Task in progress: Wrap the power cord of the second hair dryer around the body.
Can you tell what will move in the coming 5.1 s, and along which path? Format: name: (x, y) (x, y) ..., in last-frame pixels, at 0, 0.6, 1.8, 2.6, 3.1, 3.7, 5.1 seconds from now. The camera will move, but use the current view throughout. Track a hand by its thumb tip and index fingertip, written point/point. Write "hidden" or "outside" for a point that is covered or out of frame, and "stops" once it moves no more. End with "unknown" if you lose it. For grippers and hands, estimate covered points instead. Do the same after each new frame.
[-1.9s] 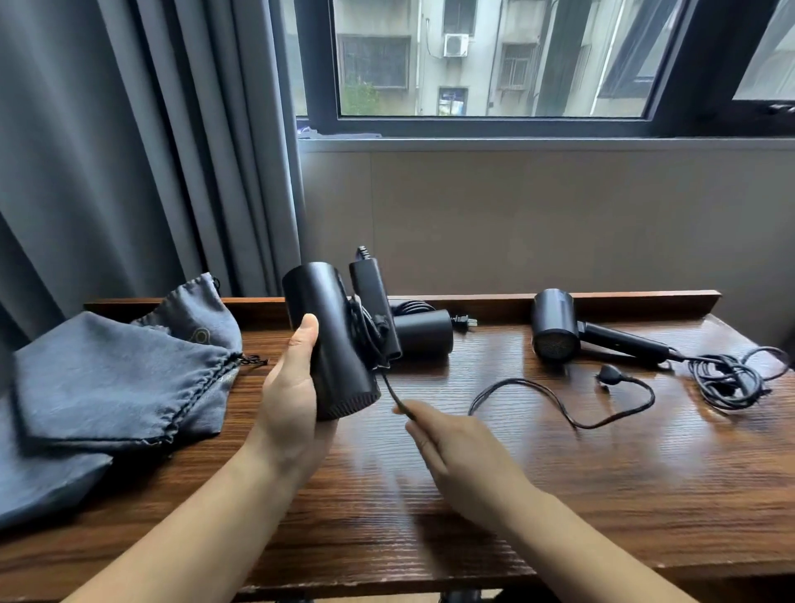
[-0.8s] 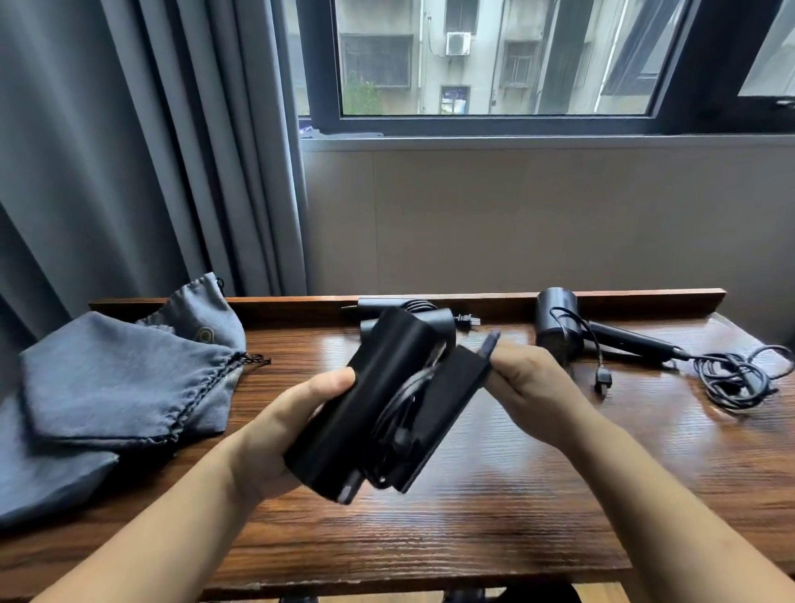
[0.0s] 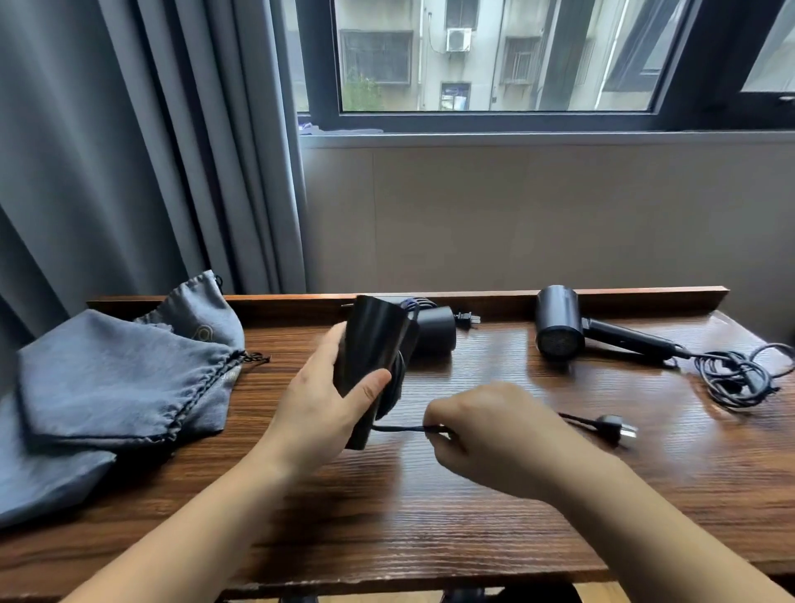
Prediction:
black hair dryer with cord: (371, 363) (371, 437) (379, 407) (380, 448) (382, 443) (379, 380) (295, 376)
left hand: (385, 372)/(371, 330) (359, 409)/(396, 408) (382, 406)/(392, 369) (372, 422)/(400, 423) (377, 420)/(409, 405) (357, 359)/(389, 366) (316, 404)/(290, 355)
right hand: (430, 430)/(431, 426) (459, 376)/(459, 380) (451, 400)/(440, 400) (455, 404)/(456, 390) (452, 404)/(446, 393) (433, 387)/(399, 363) (347, 474)/(343, 406)

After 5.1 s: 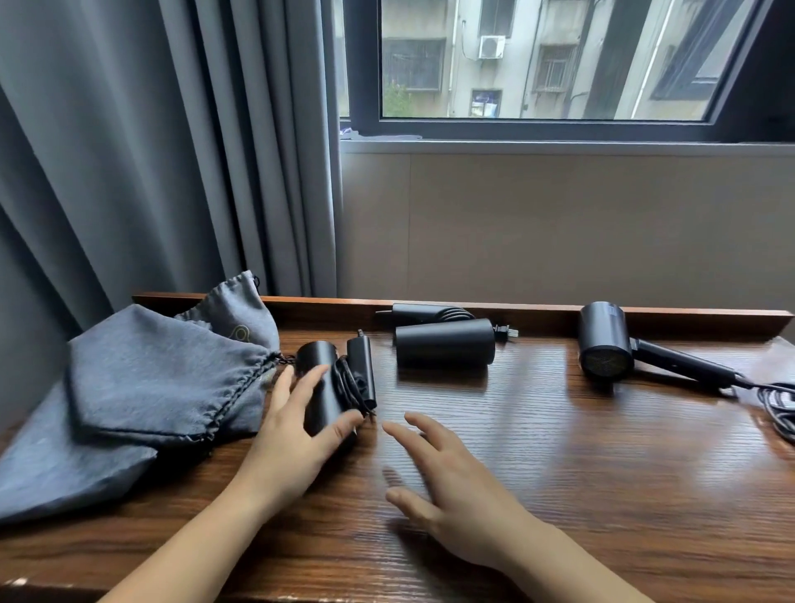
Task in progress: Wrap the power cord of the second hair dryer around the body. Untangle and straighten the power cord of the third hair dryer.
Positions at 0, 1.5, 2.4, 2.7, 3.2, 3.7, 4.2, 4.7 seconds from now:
black hair dryer with cord: (333, 383) (343, 355) stops
black hair dryer with cord: (631, 347) (644, 348) (559, 432) (460, 458) (368, 457) (290, 457) (296, 453) (302, 451)
left hand: (355, 413)/(329, 362) (526, 463)/(513, 437) (522, 435)/(518, 403) (482, 476)/(478, 408) (364, 451)/(380, 418) (482, 444)/(484, 395) (468, 443)/(478, 418) (478, 440)/(473, 438)
right hand: (385, 490)/(382, 418) (660, 369)/(675, 348) (600, 449)/(597, 420) (487, 471)/(488, 422) (460, 446)/(451, 411) (500, 456)/(508, 428) (523, 440)/(507, 432) (525, 432)/(508, 432)

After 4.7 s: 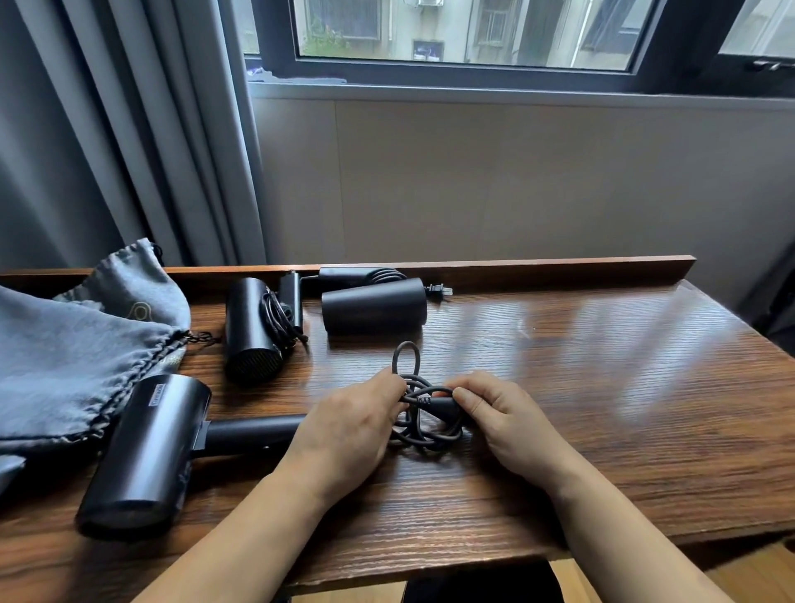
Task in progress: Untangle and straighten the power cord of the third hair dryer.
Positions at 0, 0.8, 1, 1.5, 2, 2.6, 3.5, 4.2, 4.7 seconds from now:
left hand: (403, 404)/(399, 402) (385, 375)/(389, 373) (389, 381)/(396, 375) (399, 375)/(394, 347) (401, 383)/(411, 384) (403, 384)/(404, 384) (389, 397)/(407, 395) (362, 334)/(368, 359) (397, 349)/(418, 333)
right hand: (452, 390)/(436, 392) (454, 419)/(438, 437) (428, 405)/(431, 332) (450, 376)/(441, 359) (428, 390)/(426, 375) (417, 381)/(437, 362) (455, 378)/(454, 379) (479, 371)/(474, 364) (456, 354)/(444, 362)

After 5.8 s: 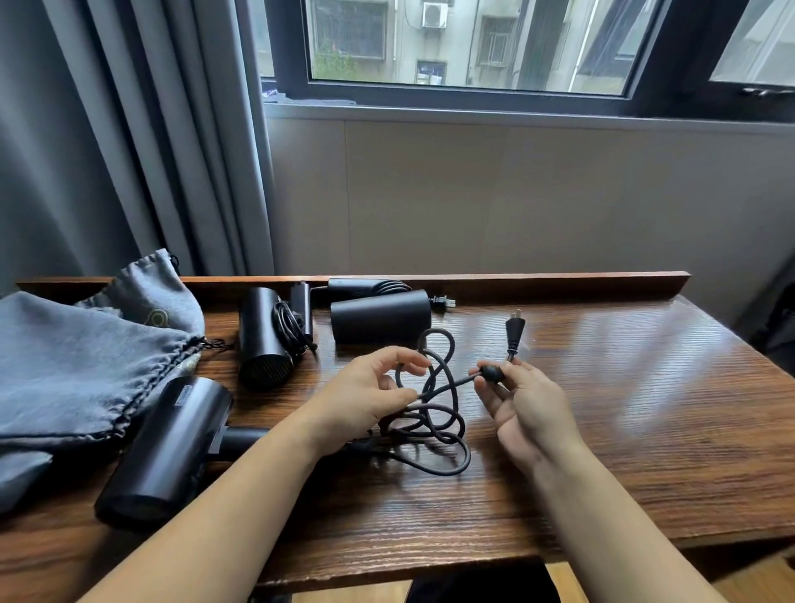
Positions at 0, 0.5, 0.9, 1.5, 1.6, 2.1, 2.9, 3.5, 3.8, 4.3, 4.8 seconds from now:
left hand: (416, 393)/(429, 368) (415, 392)/(430, 348) (419, 396)/(433, 354) (412, 380)/(420, 382) (407, 373)/(417, 379) (399, 367)/(403, 353) (389, 350)/(383, 357) (402, 384)/(417, 377) (418, 373)/(432, 362) (393, 347)/(400, 354) (356, 348)/(374, 330)
right hand: (494, 363)/(494, 356) (480, 364)/(482, 357) (457, 366)/(456, 362) (425, 397)/(420, 373) (433, 392)/(421, 373) (447, 388)/(441, 374) (458, 382)/(452, 355) (460, 362)/(454, 317) (445, 374)/(428, 331) (493, 354)/(489, 351) (533, 358)/(533, 379)

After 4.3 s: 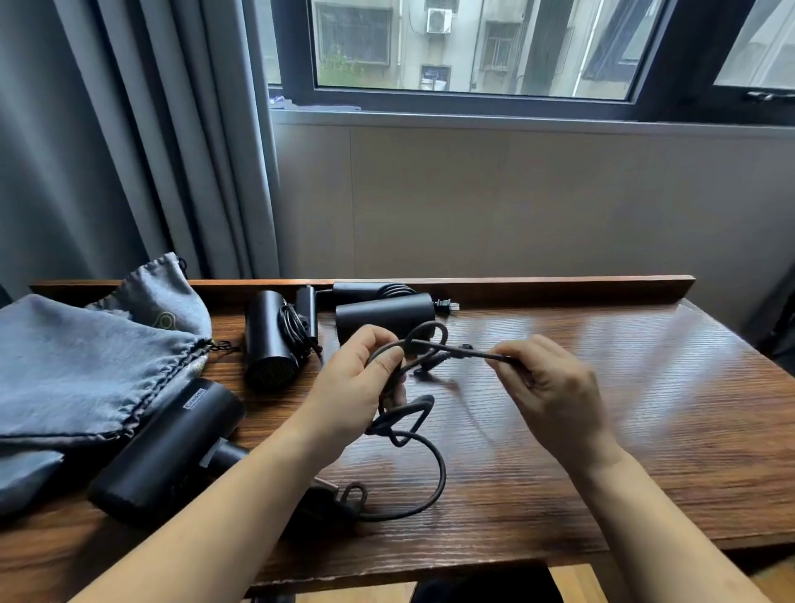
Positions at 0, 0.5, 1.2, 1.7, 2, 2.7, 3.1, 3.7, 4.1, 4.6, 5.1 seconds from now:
left hand: (397, 349)/(404, 356) (361, 350)/(378, 333) (367, 366)/(375, 339) (379, 377)/(396, 360) (394, 369)/(405, 359) (378, 357)/(389, 335) (387, 361)/(401, 338) (385, 363)/(400, 339) (389, 363)/(408, 350) (384, 359)/(403, 350) (368, 353)/(375, 345)
right hand: (496, 357)/(493, 354) (536, 361)/(537, 382) (516, 337)/(524, 358) (462, 341)/(473, 361) (430, 353)/(439, 376) (455, 330)/(449, 350) (421, 360)/(431, 360) (393, 386)/(415, 379) (405, 383)/(416, 367) (421, 396)/(438, 397) (518, 373)/(517, 347)

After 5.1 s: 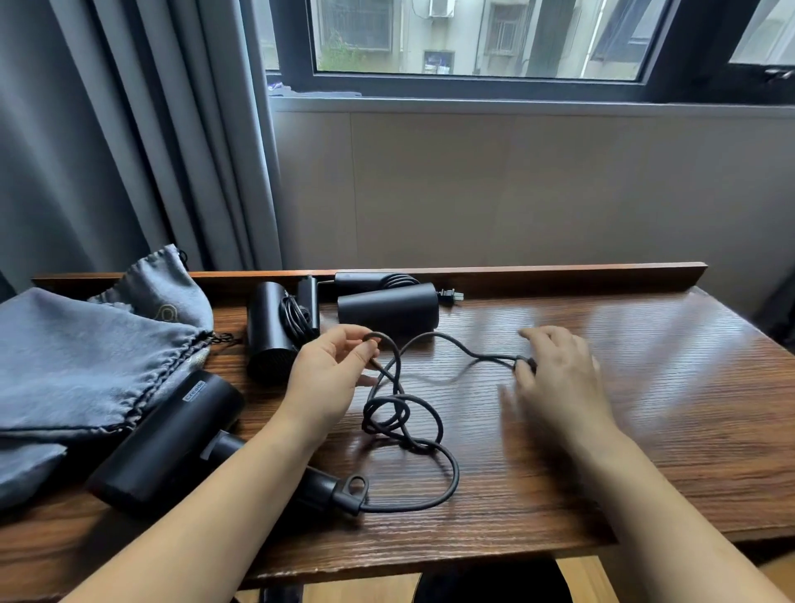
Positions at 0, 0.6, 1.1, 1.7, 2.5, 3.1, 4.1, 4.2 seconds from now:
left hand: (370, 345)/(377, 337) (419, 379)/(408, 347) (408, 393)/(413, 364) (392, 397)/(410, 354) (367, 362)/(378, 353) (371, 370)/(399, 372) (377, 391)/(412, 396) (384, 391)/(418, 398)
right hand: (524, 363)/(522, 337) (458, 363)/(450, 364) (448, 366)/(439, 352) (439, 384)/(441, 386) (462, 396)/(459, 403) (470, 361)/(481, 362) (511, 360)/(518, 379) (526, 361)/(525, 371)

